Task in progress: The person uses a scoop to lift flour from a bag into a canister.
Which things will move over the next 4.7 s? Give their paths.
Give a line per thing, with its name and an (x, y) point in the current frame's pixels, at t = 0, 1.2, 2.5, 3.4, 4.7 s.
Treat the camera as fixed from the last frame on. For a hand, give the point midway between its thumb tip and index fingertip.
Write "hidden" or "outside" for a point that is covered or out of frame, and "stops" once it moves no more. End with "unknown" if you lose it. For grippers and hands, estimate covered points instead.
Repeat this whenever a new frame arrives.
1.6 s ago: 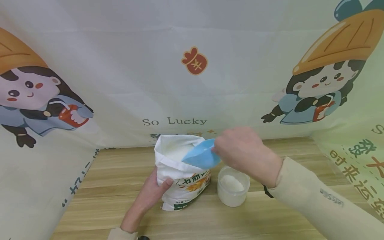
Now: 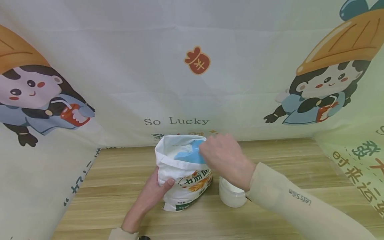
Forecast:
blue plastic scoop: (192, 153) (188, 151) (196, 144) (216, 139) (260, 171)
right hand: (209, 151) (199, 155) (210, 146) (230, 145) (269, 168)

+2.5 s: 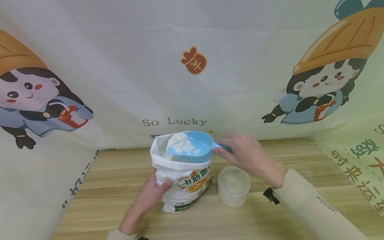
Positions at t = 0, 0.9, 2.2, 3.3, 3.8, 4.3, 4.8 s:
blue plastic scoop: (194, 145) (214, 140) (258, 170) (254, 173) (252, 173) (248, 171) (251, 171)
right hand: (208, 146) (228, 145) (268, 168) (262, 168) (258, 165) (258, 164) (260, 167)

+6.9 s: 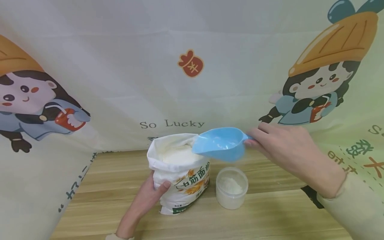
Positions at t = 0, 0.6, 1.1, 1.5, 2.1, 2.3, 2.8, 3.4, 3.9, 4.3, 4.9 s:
blue plastic scoop: (221, 144) (209, 144) (205, 152) (203, 155) (196, 157) (194, 158) (190, 157) (186, 157) (183, 156) stops
right hand: (242, 141) (225, 140) (214, 144) (213, 145) (205, 147) (204, 149) (196, 153) (192, 154) stops

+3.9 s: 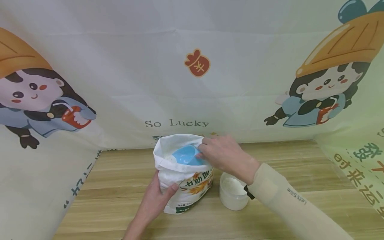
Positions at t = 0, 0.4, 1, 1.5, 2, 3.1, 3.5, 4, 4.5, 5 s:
blue plastic scoop: (187, 156) (187, 155) (188, 154) (189, 151) (191, 149) (198, 144) (202, 144) (208, 144) (218, 143) (233, 145)
right hand: (196, 154) (196, 155) (197, 154) (201, 151) (205, 148) (212, 145) (216, 144) (222, 144) (233, 146) (248, 149)

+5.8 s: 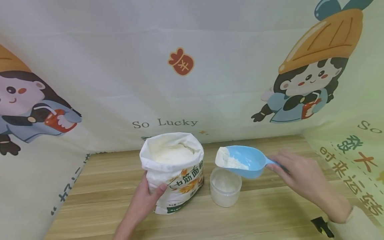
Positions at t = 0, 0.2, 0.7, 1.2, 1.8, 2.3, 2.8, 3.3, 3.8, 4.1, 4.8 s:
blue plastic scoop: (244, 161) (246, 166) (248, 172) (247, 173) (246, 173) (246, 173) (244, 173) (241, 173) (241, 173) (243, 171) (240, 150)
right hand: (255, 160) (257, 163) (257, 168) (257, 167) (254, 166) (251, 166) (250, 163) (247, 160) (248, 161) (249, 164) (254, 150)

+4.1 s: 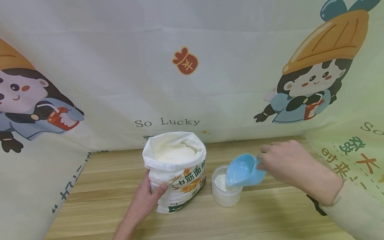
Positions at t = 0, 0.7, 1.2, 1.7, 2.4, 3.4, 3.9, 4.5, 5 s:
blue plastic scoop: (245, 171) (243, 150) (222, 144) (204, 142) (196, 145) (189, 155) (187, 156) (183, 154) (181, 153)
right hand: (251, 164) (257, 151) (241, 145) (223, 143) (209, 141) (203, 147) (199, 149) (193, 150) (188, 152)

